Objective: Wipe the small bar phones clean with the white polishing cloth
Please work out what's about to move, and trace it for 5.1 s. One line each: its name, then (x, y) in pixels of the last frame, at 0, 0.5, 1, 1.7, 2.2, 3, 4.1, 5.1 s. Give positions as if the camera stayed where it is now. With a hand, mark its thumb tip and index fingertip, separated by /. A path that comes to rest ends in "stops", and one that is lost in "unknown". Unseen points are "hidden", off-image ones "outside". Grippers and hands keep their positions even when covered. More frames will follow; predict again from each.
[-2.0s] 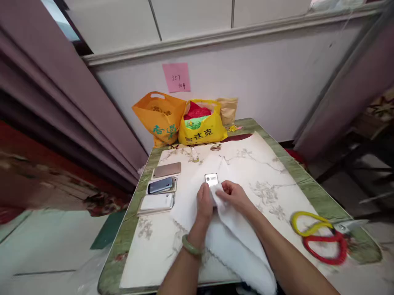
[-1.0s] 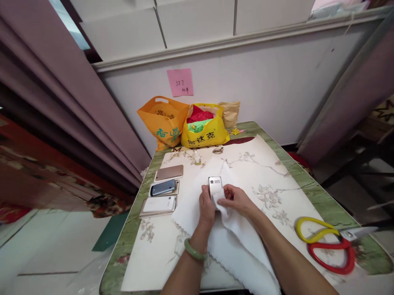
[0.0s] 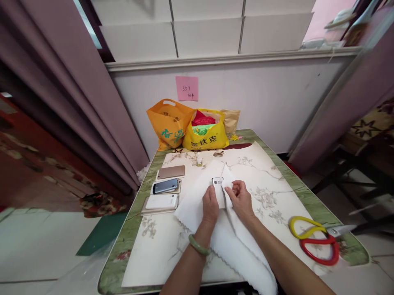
small silver-white bar phone: (219, 193) (218, 194) (219, 189) (223, 185) (221, 179) (220, 183) stops
white polishing cloth: (225, 229) (222, 229) (223, 223) (225, 220) (227, 210) (225, 213) stops
left hand: (213, 186)/(219, 190) (213, 188)/(217, 195) (214, 187)/(218, 193) (219, 183)/(222, 190) (217, 176)/(220, 183) (216, 177)/(220, 178) stops
right hand: (227, 188)/(232, 186) (225, 194)/(225, 196) (228, 205)/(221, 198) (222, 164)/(224, 163) (231, 173)/(231, 175) (224, 180)/(224, 182) (221, 181)/(221, 182) (223, 171)/(223, 174)

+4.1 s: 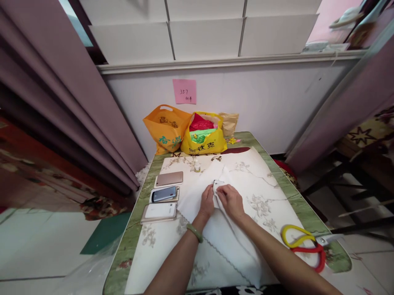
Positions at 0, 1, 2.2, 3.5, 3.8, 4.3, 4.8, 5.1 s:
right hand: (219, 192)/(218, 193) (221, 182)/(221, 184) (222, 183)/(222, 184) (226, 188)/(225, 187) (219, 198)/(217, 198) (220, 204)/(218, 204) (217, 197)/(216, 197) (220, 194)/(220, 195)

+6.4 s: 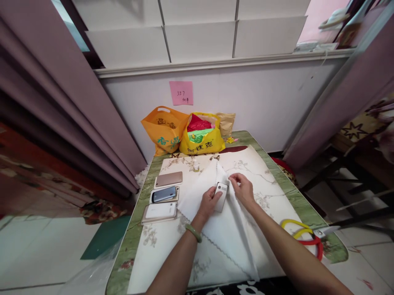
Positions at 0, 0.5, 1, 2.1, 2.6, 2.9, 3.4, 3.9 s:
left hand: (221, 193)/(220, 195) (221, 193)/(221, 195) (215, 189)/(215, 194) (210, 187)/(213, 192) (213, 191)/(212, 192) (209, 187)/(215, 190) (214, 188)/(216, 193) (213, 187)/(214, 193)
right hand: (229, 180)/(229, 182) (226, 187)/(224, 184) (223, 206)/(216, 203) (221, 209)/(214, 198) (212, 206)/(213, 186) (212, 225)/(214, 197) (213, 204)/(215, 184) (213, 204)/(215, 184)

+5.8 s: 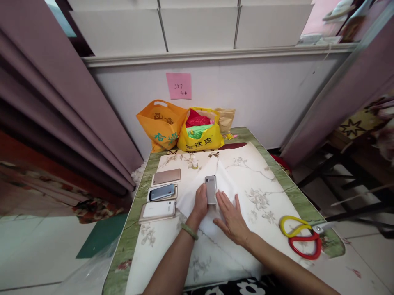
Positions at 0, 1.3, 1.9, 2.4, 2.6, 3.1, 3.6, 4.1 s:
small silver-white bar phone: (211, 190) (220, 189) (220, 195) (218, 192) (219, 195) (216, 200) stops
left hand: (206, 184)/(210, 190) (220, 192)/(221, 197) (225, 201)/(223, 197) (219, 199)/(219, 189) (219, 201)/(215, 190) (216, 212)/(215, 199) (213, 210)/(213, 204) (212, 210)/(213, 203)
right hand: (216, 218)/(218, 196) (221, 193)/(223, 176) (228, 190)/(222, 183) (247, 174)/(249, 169) (235, 180)/(234, 173) (223, 195)/(221, 187) (227, 189)/(224, 184) (229, 194)/(222, 189)

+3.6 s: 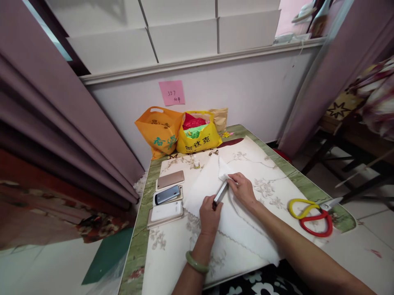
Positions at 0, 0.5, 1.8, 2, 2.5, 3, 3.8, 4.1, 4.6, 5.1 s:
small silver-white bar phone: (220, 193) (221, 193) (220, 195) (217, 200) (220, 194) (216, 204) (220, 194) (219, 195) (222, 191) (222, 191)
right hand: (230, 180)/(227, 177) (233, 185)/(225, 182) (234, 197)/(221, 185) (229, 202)/(217, 192) (233, 198)/(222, 184) (228, 206)/(215, 196) (233, 197)/(220, 184) (233, 197)/(220, 184) (234, 189)/(228, 181) (234, 189)/(229, 180)

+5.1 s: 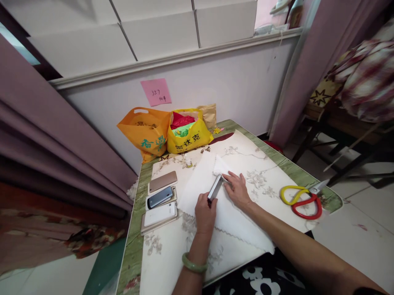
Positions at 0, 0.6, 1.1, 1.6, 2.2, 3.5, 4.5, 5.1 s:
small silver-white bar phone: (215, 188) (215, 187) (215, 187) (214, 188) (212, 196) (214, 189) stops
white polishing cloth: (224, 211) (224, 210) (224, 209) (224, 208) (225, 209) (225, 210) (228, 203) (226, 208)
right hand: (227, 184)/(221, 175) (230, 186)/(222, 174) (229, 186)/(223, 170) (228, 185)/(223, 171) (224, 195)/(213, 182) (227, 182)/(224, 178) (242, 159)/(240, 159) (225, 176)/(222, 175)

